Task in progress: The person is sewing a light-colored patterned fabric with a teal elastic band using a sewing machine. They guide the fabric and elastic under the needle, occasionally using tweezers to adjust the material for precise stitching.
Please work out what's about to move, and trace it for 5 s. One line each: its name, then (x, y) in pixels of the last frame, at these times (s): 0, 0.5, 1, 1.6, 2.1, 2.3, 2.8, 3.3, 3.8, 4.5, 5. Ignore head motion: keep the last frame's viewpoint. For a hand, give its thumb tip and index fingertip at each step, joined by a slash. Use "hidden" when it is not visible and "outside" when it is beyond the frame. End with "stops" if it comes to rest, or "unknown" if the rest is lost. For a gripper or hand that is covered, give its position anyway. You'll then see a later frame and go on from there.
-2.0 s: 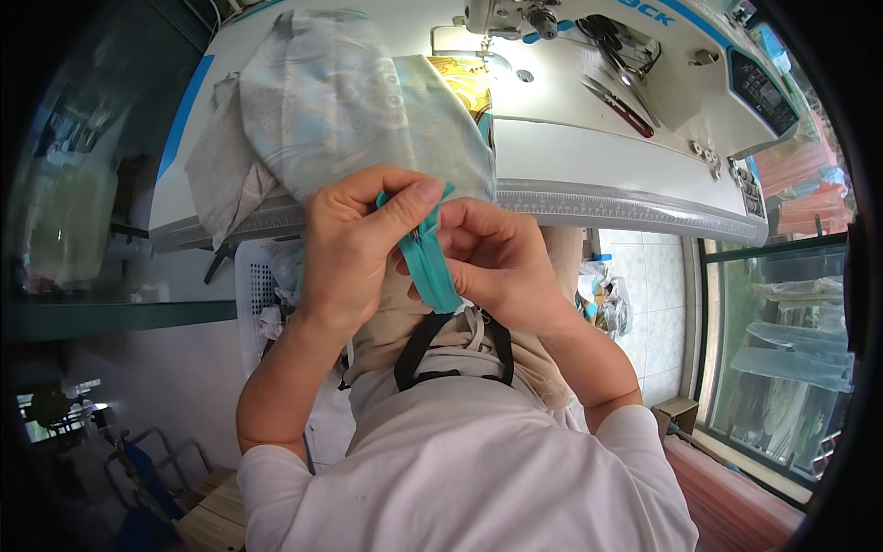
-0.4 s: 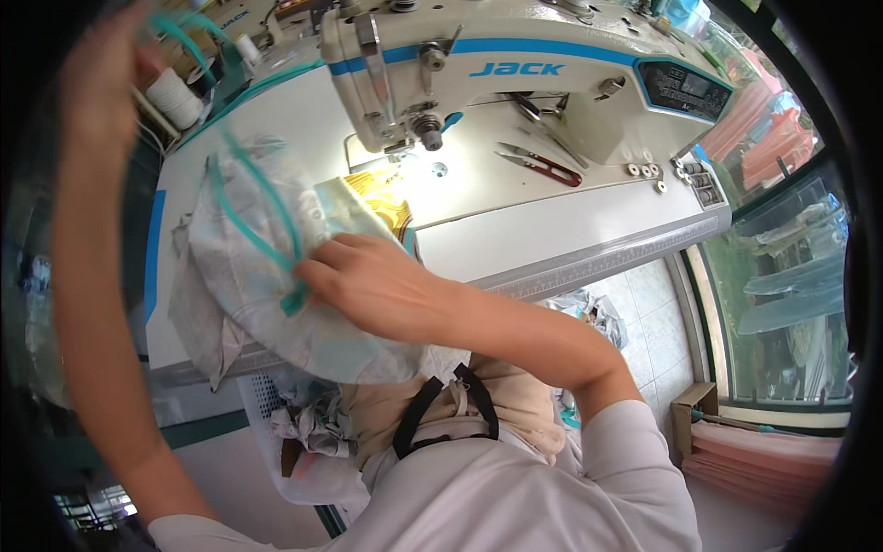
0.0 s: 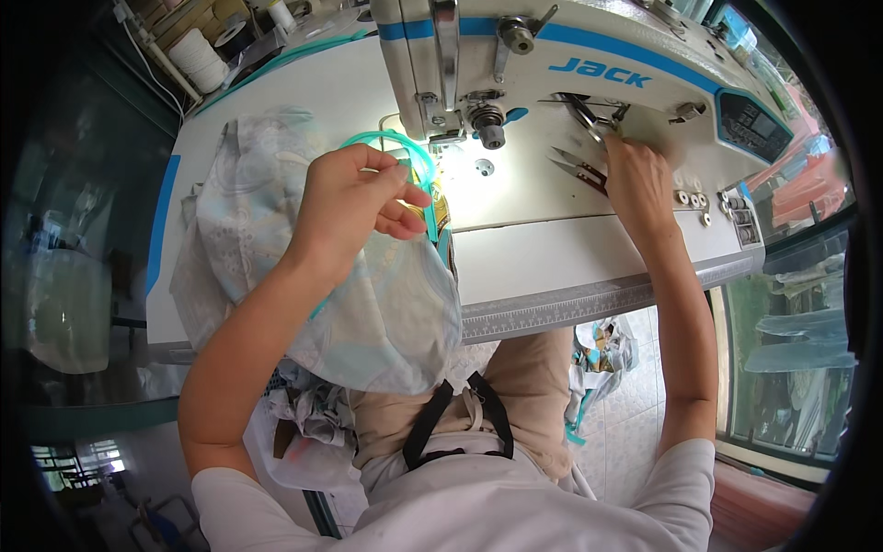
teal zipper-like band: (414, 160) (314, 299) (319, 295) (315, 219) (317, 289) (321, 292) (457, 269) (455, 270) (455, 260) (456, 256) (461, 261)
light patterned fabric: (283, 241) (283, 241) (283, 241) (283, 241) (283, 241) (283, 241) (295, 234) stops
metal tweezers: (596, 128) (602, 135) (488, 232) (480, 234) (488, 211) (471, 181) (467, 184) (464, 178) (461, 175) (475, 168) (463, 172)
left hand: (403, 167)/(402, 174) (219, 99)/(211, 77) (417, 179)/(416, 180) (392, 222)/(385, 229) (424, 288)/(423, 287) (448, 336)/(449, 322) (433, 293)/(438, 207) (433, 302)/(442, 207) stops
right hand: (620, 159)/(613, 151) (599, 177)/(583, 152) (522, 245)/(505, 227) (496, 248)/(489, 242) (494, 222)/(490, 218) (490, 188)/(485, 181) (488, 189)/(498, 186) (482, 186)/(494, 188) (485, 190)/(508, 186) (502, 187)/(518, 185) (487, 189)/(511, 187)

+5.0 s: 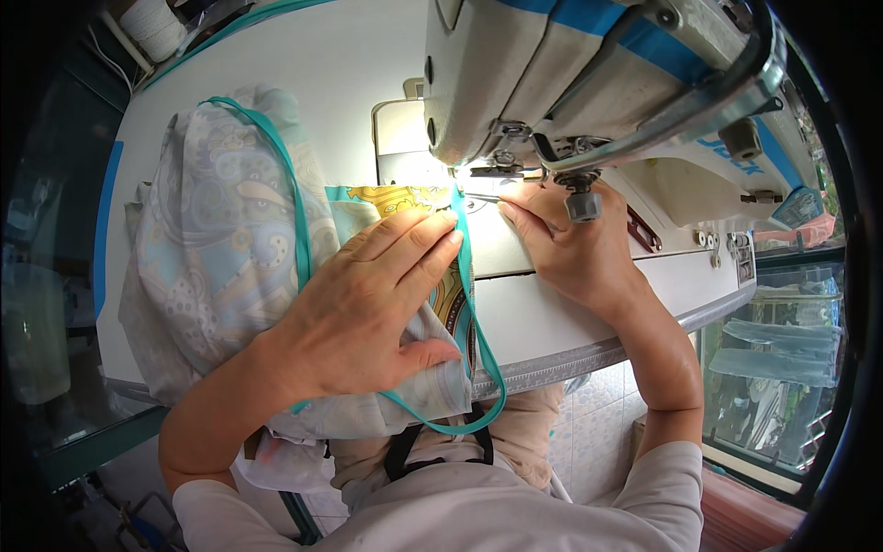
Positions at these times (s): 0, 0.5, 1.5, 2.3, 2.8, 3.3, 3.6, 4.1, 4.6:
teal zipper-like band: (469, 297) (470, 294) (476, 301) (475, 297) (474, 295) (476, 294) (487, 294) (490, 294) (495, 294)
metal tweezers: (491, 199) (491, 198) (503, 277) (502, 291) (502, 293) (496, 289) (491, 292) stops
right hand: (506, 211)/(537, 214) (515, 215)/(541, 209) (501, 239)/(475, 219) (499, 248)/(469, 221) (502, 261)/(463, 212) (495, 252)/(471, 214) (489, 249)/(474, 214) (490, 247)/(473, 211) (500, 252)/(468, 206)

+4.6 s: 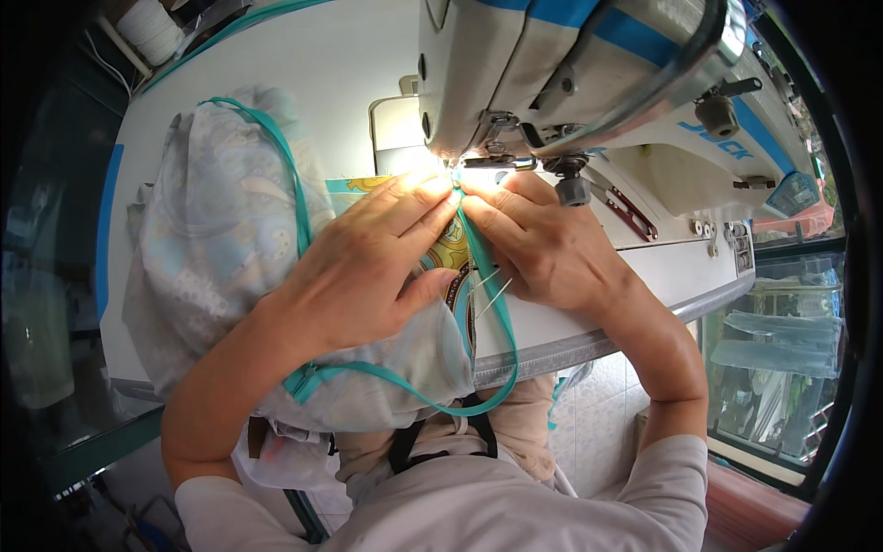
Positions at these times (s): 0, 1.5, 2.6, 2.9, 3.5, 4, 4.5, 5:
teal zipper-like band: (491, 284) (488, 283) (496, 284) (490, 284) (497, 294) (497, 319) (473, 254) (482, 267)
light patterned fabric: (270, 254) (270, 252) (268, 252) (267, 246) (263, 256) (261, 281) (272, 271) (273, 270)
metal tweezers: (491, 287) (479, 198) (520, 182) (511, 180) (516, 271) (516, 364) (478, 395) (480, 367)
left hand: (443, 280)/(454, 200) (436, 279)/(452, 200) (439, 270)/(453, 195) (433, 271)/(447, 196) (420, 275)/(436, 211) (433, 330)/(447, 251) (416, 306)/(453, 241) (419, 311)/(449, 240)
right hand: (495, 243)/(462, 199) (517, 215)/(491, 195) (522, 216)/(488, 185) (509, 215)/(480, 194) (536, 236)/(512, 206) (502, 308)/(496, 288) (474, 332)/(455, 317) (501, 329)/(500, 283)

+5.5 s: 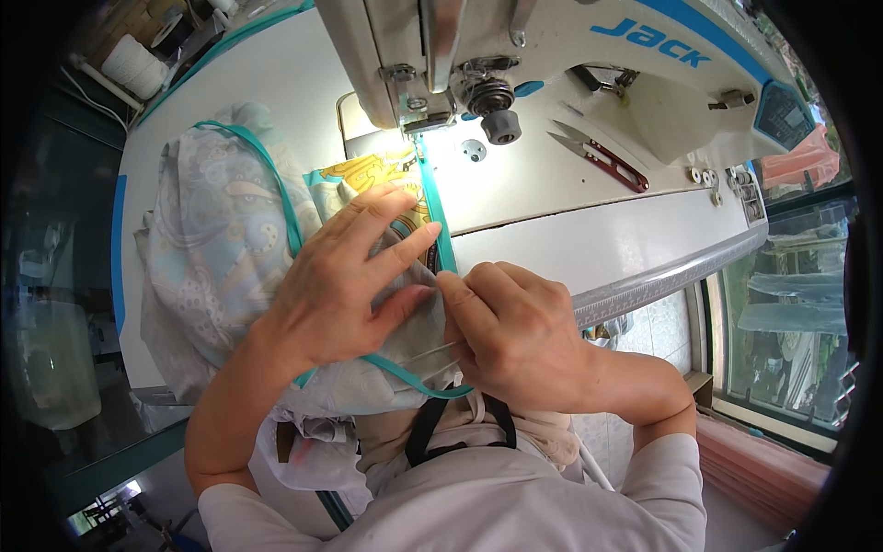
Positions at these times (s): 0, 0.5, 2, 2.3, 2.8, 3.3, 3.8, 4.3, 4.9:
teal zipper-like band: (444, 248) (454, 260) (458, 255) (465, 256) (462, 251) (464, 249) (481, 273) (483, 286) (438, 283)
light patterned fabric: (262, 259) (265, 257) (260, 250) (263, 248) (262, 246) (260, 243) (256, 260) (253, 287) (263, 273)
metal tweezers: (439, 359) (474, 237) (486, 265) (486, 267) (477, 263) (475, 253) (499, 335) (518, 408) (481, 416)
left hand: (402, 292)/(437, 231) (410, 293)/(436, 231) (422, 255)/(426, 178) (423, 254)/(428, 179) (423, 253)/(425, 178) (416, 241)/(423, 172) (408, 244)/(410, 204) (352, 341)/(358, 330) (419, 316)/(420, 228)
right hand: (463, 315)/(442, 276) (477, 214)/(440, 195) (484, 227)/(441, 187) (481, 225)/(444, 186) (468, 221)/(435, 181) (466, 213)/(440, 177) (510, 211)/(486, 186) (504, 361)/(497, 340) (482, 355)/(462, 344)

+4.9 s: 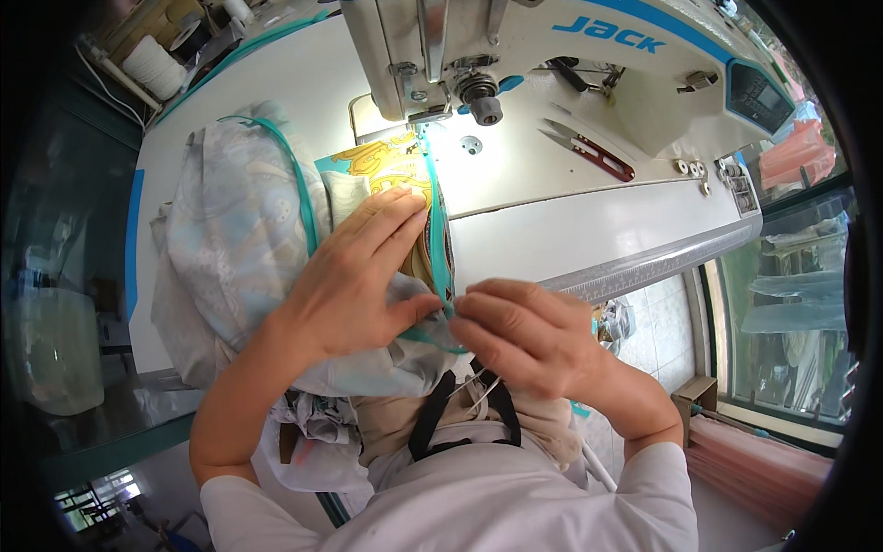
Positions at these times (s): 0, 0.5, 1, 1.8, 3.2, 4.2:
light patterned fabric: (279, 251) (286, 248) (288, 248) (286, 246) (289, 237) (283, 233)
metal tweezers: (480, 388) (475, 376) (468, 356) (483, 345) (496, 282) (493, 277)
left hand: (423, 298)/(424, 213) (420, 303)/(437, 238) (420, 297)/(430, 230) (416, 305)/(438, 241) (428, 319)/(440, 244) (432, 261)/(430, 196)
right hand: (481, 330)/(461, 313) (480, 333)/(445, 306) (472, 313)/(449, 277) (492, 304)/(465, 257) (492, 237)/(457, 208) (487, 245)/(448, 205)

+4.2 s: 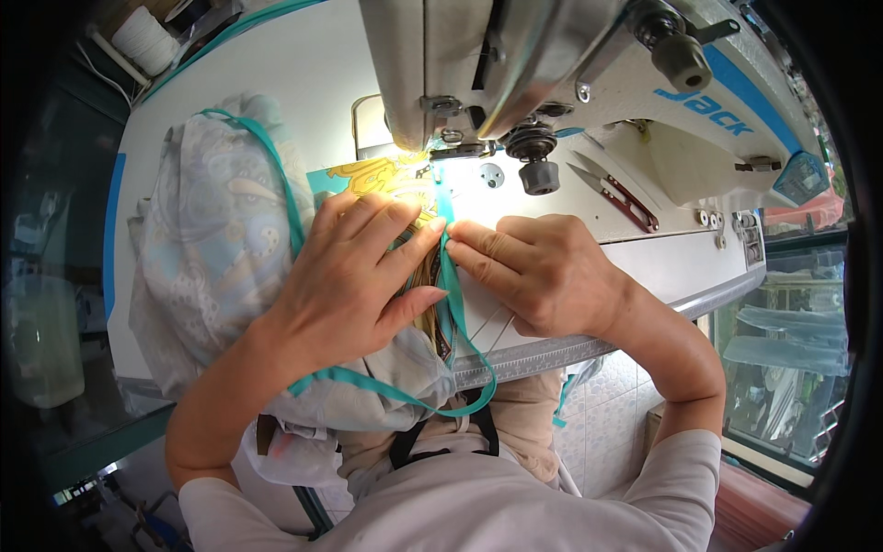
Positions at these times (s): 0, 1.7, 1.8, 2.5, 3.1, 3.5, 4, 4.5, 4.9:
teal zipper-like band: (454, 293) (462, 278) (461, 278) (474, 282) (475, 280) (460, 259) (447, 248) (446, 248) (450, 277)
light patterned fabric: (268, 259) (265, 254) (265, 254) (254, 245) (268, 262) stops
metal tweezers: (497, 326) (497, 300) (497, 300) (535, 354) (516, 366) (462, 371) (433, 360) (432, 355) (479, 293)
left hand: (432, 300)/(437, 227) (428, 269)/(441, 200) (428, 267)/(441, 199) (403, 238)/(428, 210) (417, 338)/(445, 263) (432, 336)/(438, 250) (427, 337)/(448, 263) stops
right hand: (493, 287)/(457, 241) (500, 264)/(457, 215) (501, 264)/(457, 215) (517, 292)/(486, 267) (499, 326)/(484, 279) (483, 327)/(467, 281) (459, 331)/(450, 295) (458, 331)/(463, 307) (490, 267)/(451, 230)

